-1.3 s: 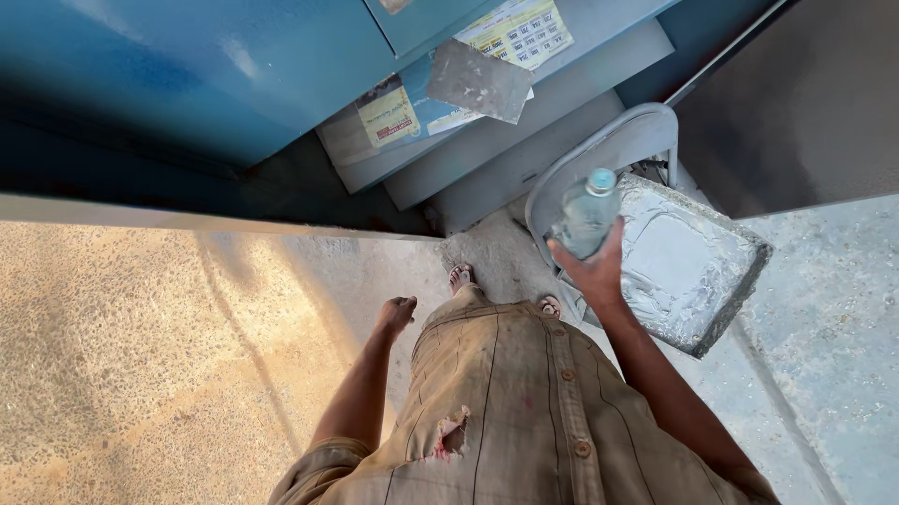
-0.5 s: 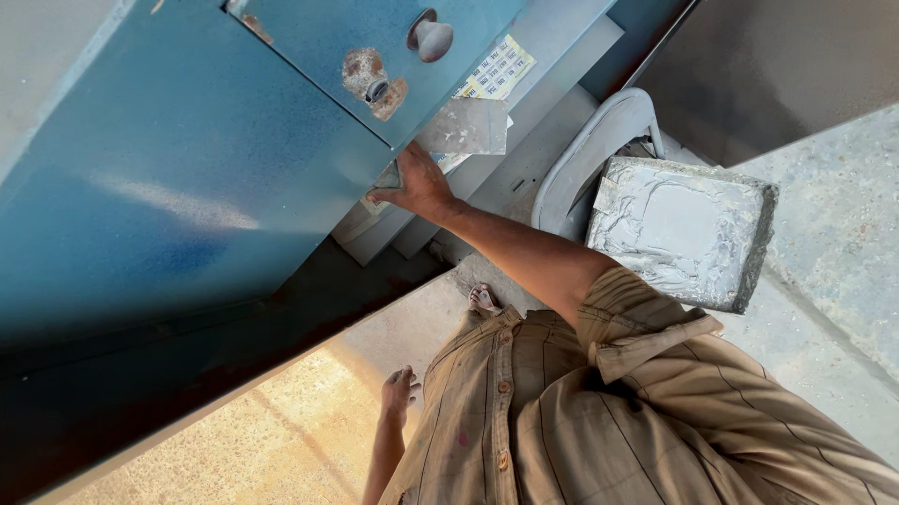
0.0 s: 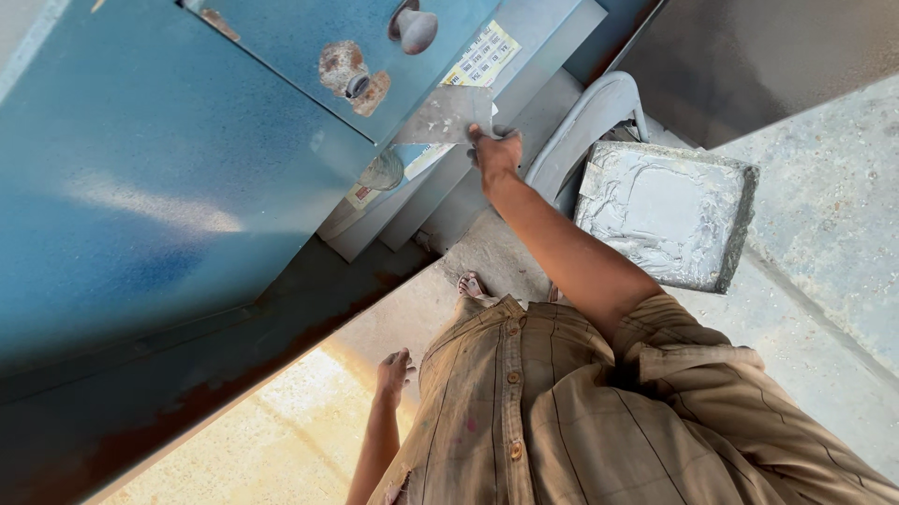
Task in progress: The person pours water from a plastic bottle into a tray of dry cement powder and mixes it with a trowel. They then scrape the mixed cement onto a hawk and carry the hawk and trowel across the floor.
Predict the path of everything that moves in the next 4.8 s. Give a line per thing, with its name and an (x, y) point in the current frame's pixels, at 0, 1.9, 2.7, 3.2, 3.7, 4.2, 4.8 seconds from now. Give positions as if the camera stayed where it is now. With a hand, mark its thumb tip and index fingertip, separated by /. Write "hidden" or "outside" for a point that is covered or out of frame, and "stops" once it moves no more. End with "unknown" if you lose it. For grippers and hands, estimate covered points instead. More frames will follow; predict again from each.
wide T-shaped metal scraper: hidden (638, 256) (696, 253) (707, 253) (681, 263) (795, 262) (799, 286)
small rectangular metal scraper: hidden (671, 212) (791, 293) (778, 261) (803, 284) (883, 223) (831, 265)
left hand: (409, 338)/(410, 345) (648, 284)/(600, 265) (703, 267)/(684, 271) (681, 255)/(676, 270) (674, 272)/(679, 284) (776, 284)/(776, 290) (772, 316)/(774, 328)
right hand: (469, 125)/(491, 130) (675, 197)/(672, 205) (790, 299)/(790, 290) (779, 277)/(775, 269) (806, 272)/(789, 266) (888, 245)/(887, 222) (842, 281)/(823, 269)

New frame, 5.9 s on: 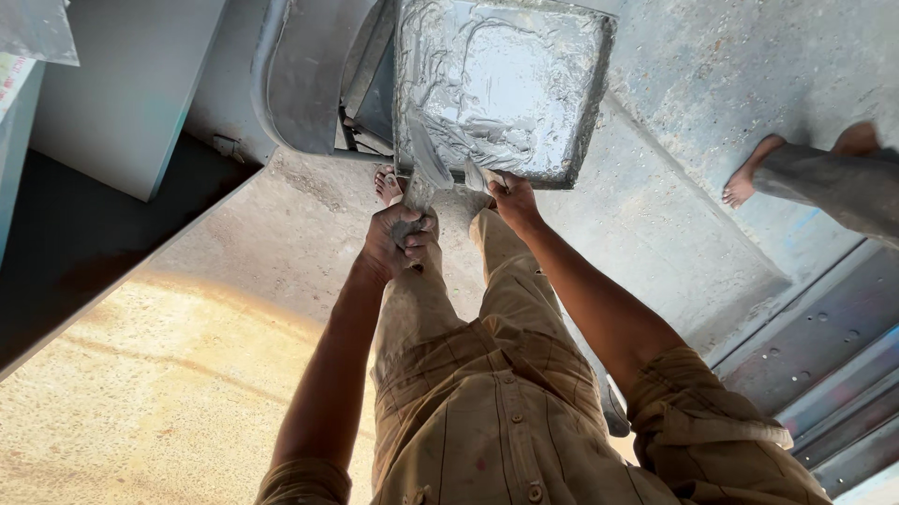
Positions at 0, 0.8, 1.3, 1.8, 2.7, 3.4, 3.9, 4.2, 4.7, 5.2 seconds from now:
wide T-shaped metal scraper: (424, 171) (453, 161) (441, 174) (452, 186) (460, 184) (456, 182) (440, 187) (457, 186) (464, 190) (456, 188)
small rectangular metal scraper: (482, 177) (474, 163) (495, 169) (483, 164) (471, 160) (494, 146) (476, 194) (491, 173) (496, 169) (515, 184)
left hand: (418, 205)/(426, 214) (459, 183)/(456, 188) (443, 187)/(443, 194) (448, 208)/(449, 211) (457, 206)/(454, 211) (454, 206)/(455, 209) (439, 201)/(450, 206) (451, 207)/(461, 214) (460, 212)/(452, 216) (449, 209)/(456, 209)
right hand: (475, 164)/(481, 168) (463, 156)/(463, 161) (488, 160)/(482, 160) (475, 152)/(471, 158) (461, 147)/(462, 152) (485, 131)/(480, 139) (478, 182)/(470, 164) (482, 164)/(479, 151) (488, 169)/(482, 173) unknown

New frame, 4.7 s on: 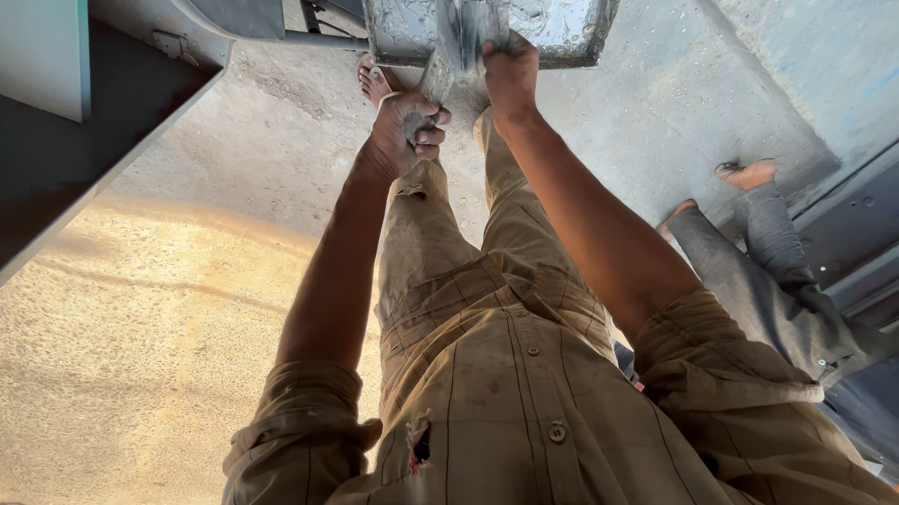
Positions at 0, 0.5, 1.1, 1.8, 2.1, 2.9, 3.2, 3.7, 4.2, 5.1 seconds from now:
wide T-shaped metal scraper: (442, 59) (431, 57) (425, 68) (464, 117) (464, 145) (453, 89) (482, 71) (538, 105) (389, 239) (330, 489)
small rectangular metal scraper: (486, 25) (513, 47) (542, 71) (514, 54) (496, 2) (508, 77) (620, 41) (597, 52) outside (280, 433)
left hand: (439, 92)/(430, 98) (425, 89)/(434, 89) (420, 134)/(417, 49) (410, 182)/(442, 108) (408, 214)/(443, 143) (444, 183)/(447, 105) (458, 168)/(461, 85) (493, 200)/(511, 112) (459, 283)/(385, 244) (339, 477)/(335, 466)

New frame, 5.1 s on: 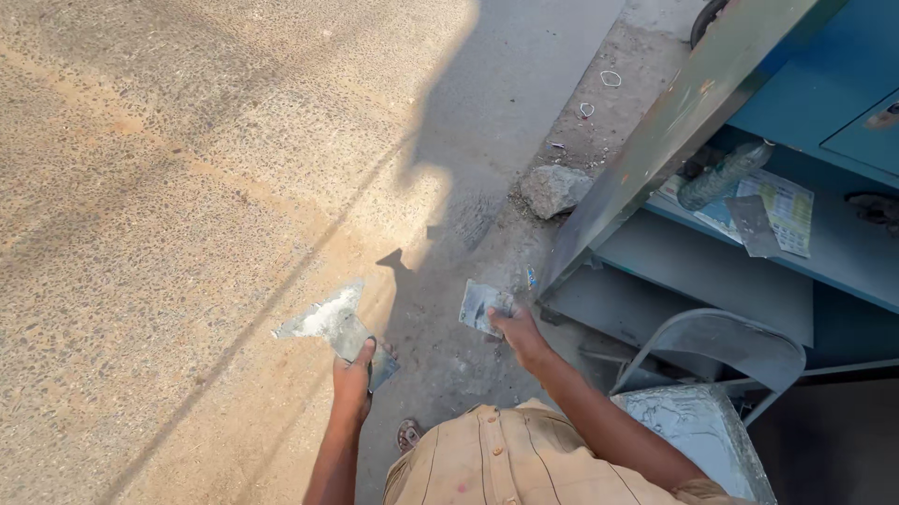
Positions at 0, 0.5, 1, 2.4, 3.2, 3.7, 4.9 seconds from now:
wide T-shaped metal scraper: (341, 330) (179, 452) (55, 394) outside outside outside outside
small rectangular metal scraper: (485, 307) (193, 364) (24, 363) outside outside outside outside
left hand: (371, 343)/(379, 341) (235, 433)/(228, 424) (115, 363)/(117, 361) outside outside/(2, 342) outside outside
right hand: (487, 308)/(483, 308) (211, 362)/(204, 355) (74, 345)/(14, 356) outside outside outside outside

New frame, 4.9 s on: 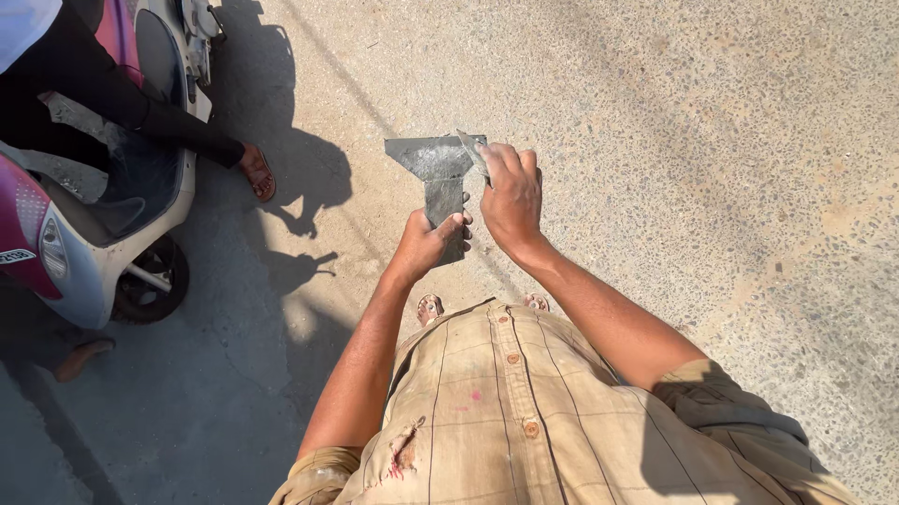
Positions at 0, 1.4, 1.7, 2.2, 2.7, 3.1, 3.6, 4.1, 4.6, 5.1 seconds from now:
wide T-shaped metal scraper: (441, 171) (401, 199) (408, 204) (422, 200) (445, 207) (402, 197) (392, 199) (407, 219) (369, 232) (375, 231)
small rectangular metal scraper: (473, 154) (490, 161) (489, 153) (476, 158) (441, 178) (430, 178) (435, 177) (451, 220) (477, 210) (398, 257)
left hand: (458, 216)/(465, 220) (430, 236)/(437, 219) (429, 232)/(444, 216) (446, 242)/(452, 248) (456, 255)/(453, 257) (424, 244)/(427, 256) (420, 244)/(423, 252) (432, 257)/(432, 260) (383, 266)/(389, 261) (389, 271)/(394, 265)
right hand: (494, 188)/(476, 157) (488, 173)/(492, 166) (490, 169)/(489, 163) (481, 172)/(484, 162) (458, 196)/(445, 182) (446, 197)/(436, 182) (455, 189)/(454, 185) (466, 216)/(461, 222) (488, 219)/(483, 207) (422, 274)/(383, 258)

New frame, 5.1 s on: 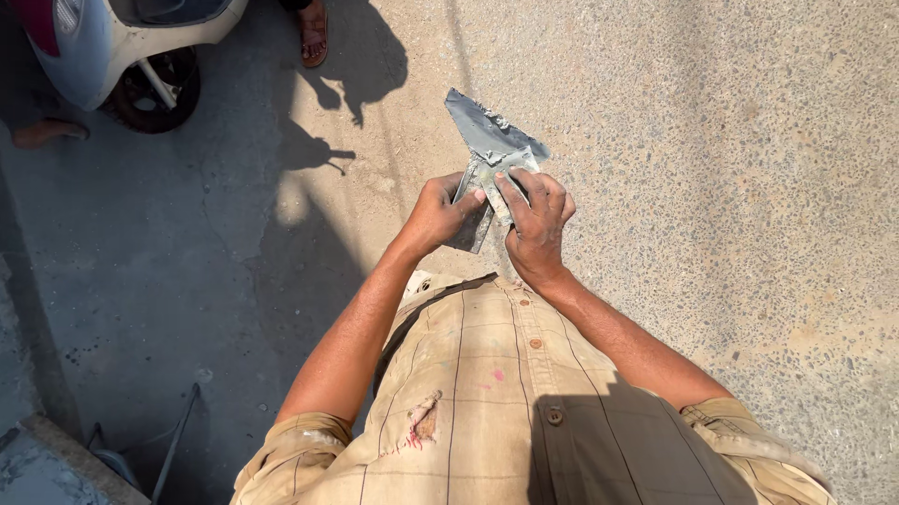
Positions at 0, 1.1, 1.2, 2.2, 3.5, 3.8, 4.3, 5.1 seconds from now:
wide T-shaped metal scraper: (487, 147) (439, 170) (439, 173) (391, 145) (343, 146) (355, 182) (374, 180) (329, 248)
small rectangular metal scraper: (506, 182) (701, 311) (659, 301) (495, 117) (393, 121) (417, 143) (434, 155) (375, 222)
left hand: (483, 192)/(485, 188) (440, 206)/(452, 199) (441, 204)/(454, 195) (411, 187)/(418, 173) (403, 173)/(402, 163) (417, 196)/(411, 186) (441, 199)/(434, 186) (398, 265)/(393, 250)
right hand: (516, 210)/(495, 176) (691, 313)/(702, 319) (656, 297)/(665, 304) (506, 123)/(497, 127) (402, 124)/(410, 135) (427, 142)/(430, 149) (444, 155)/(442, 160) (387, 222)/(392, 221)

